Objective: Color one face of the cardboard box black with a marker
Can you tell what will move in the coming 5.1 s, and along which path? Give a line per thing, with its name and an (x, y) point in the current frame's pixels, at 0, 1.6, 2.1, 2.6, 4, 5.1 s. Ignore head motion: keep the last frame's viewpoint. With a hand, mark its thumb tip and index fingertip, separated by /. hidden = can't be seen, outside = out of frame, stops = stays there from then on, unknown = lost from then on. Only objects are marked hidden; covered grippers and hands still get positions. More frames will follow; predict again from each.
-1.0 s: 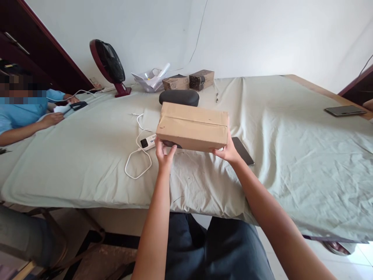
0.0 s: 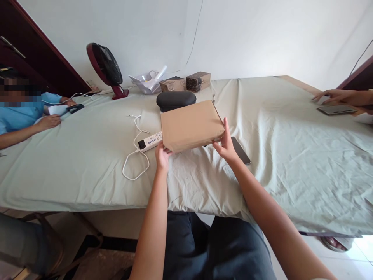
cardboard box with black-colored corner: (192, 126) (177, 135) (194, 128) (187, 136) (188, 125) (194, 127)
right hand: (210, 143)/(219, 119) (199, 154)/(210, 123) (212, 142)/(199, 140) (200, 146)/(197, 137) (220, 142)/(221, 119) (217, 143)/(225, 118)

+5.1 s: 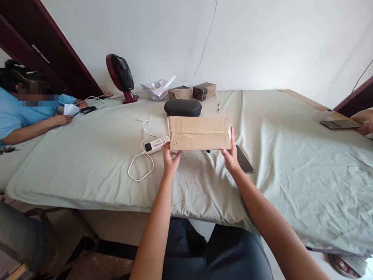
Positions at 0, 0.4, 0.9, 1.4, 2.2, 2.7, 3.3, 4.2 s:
cardboard box with black-colored corner: (200, 133) (200, 134) (199, 135) (193, 137) (179, 156) (188, 156) (191, 151) (183, 148)
black marker pen: (208, 151) (208, 151) (208, 151) (208, 151) (208, 151) (212, 144) (216, 137) (232, 138)
small black marker cap: hidden hidden hidden hidden hidden hidden (213, 127) (212, 151)
left hand: (182, 151)/(175, 144) (182, 151)/(176, 144) (182, 151)/(174, 143) (175, 154)/(169, 146) (170, 167)/(164, 166) (185, 164)/(179, 160) (192, 176)/(171, 153) (188, 173)/(161, 157)
right hand: (221, 150)/(230, 126) (220, 150)/(229, 127) (223, 150)/(231, 127) (210, 162)/(220, 129) (202, 169)/(196, 150) (207, 148)/(208, 145) (210, 142)/(209, 145) (220, 136)/(216, 134)

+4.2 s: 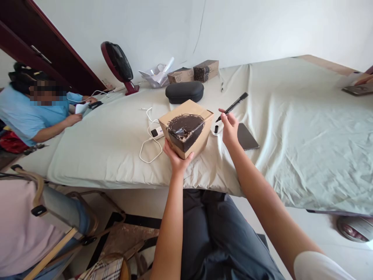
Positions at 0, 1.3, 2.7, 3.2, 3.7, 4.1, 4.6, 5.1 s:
cardboard box with black-colored corner: (186, 128) (173, 128) (184, 129) (185, 130) (186, 131) (185, 131) (181, 130) (177, 128)
black marker pen: (233, 107) (176, 173) (219, 151) (225, 149) (224, 143) (219, 142) (236, 127) (226, 114)
left hand: (194, 152)/(166, 139) (176, 155)/(165, 149) (195, 156)/(170, 142) (194, 159)/(173, 143) stops
right hand: (223, 112)/(219, 111) (178, 158)/(176, 160) (199, 146)/(202, 148) (204, 139)/(208, 139) (203, 135)/(207, 135) (203, 136)/(205, 137) (225, 118)/(226, 118) (218, 121)/(220, 122)

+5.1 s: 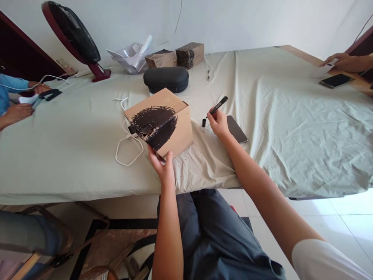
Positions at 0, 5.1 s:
black marker pen: (217, 107) (202, 121)
right hand: (206, 114)/(209, 116) (204, 124)/(201, 118)

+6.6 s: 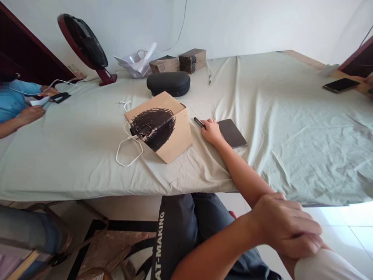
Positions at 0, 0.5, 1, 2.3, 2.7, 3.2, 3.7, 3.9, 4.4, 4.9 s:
cardboard box with black-colored corner: (160, 127) (160, 127) (160, 127) (155, 129) (160, 133) (158, 128) (164, 135) (165, 127) (162, 132) (160, 134)
left hand: (318, 239)/(302, 237) (331, 262)/(339, 249) unknown
right hand: (203, 128)/(199, 121) (203, 128)/(199, 121) (203, 128)/(199, 122) (188, 143)/(179, 123) (189, 137)/(190, 109) (187, 139)/(185, 117) (195, 133)/(186, 120) (194, 143)/(191, 112) (193, 152)/(196, 109) (197, 155)/(195, 110)

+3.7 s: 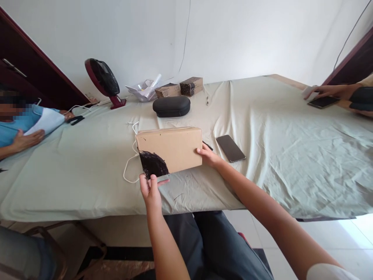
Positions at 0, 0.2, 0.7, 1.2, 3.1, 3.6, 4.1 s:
cardboard box with black-colored corner: (170, 152) (171, 144) (169, 149) (167, 152) (188, 158) (180, 156) (178, 155)
left hand: (153, 172)/(150, 176) (154, 172)/(143, 170) (155, 171)/(148, 165) (144, 165)/(140, 163) (163, 163)/(164, 154) (161, 176)/(160, 155) (167, 185)/(158, 158)
right hand: (196, 149)/(188, 138) (196, 158)/(192, 131) (195, 167)/(196, 128) (199, 169)/(196, 129) (203, 150)/(191, 147) (199, 178)/(190, 134) (193, 172)/(186, 141)

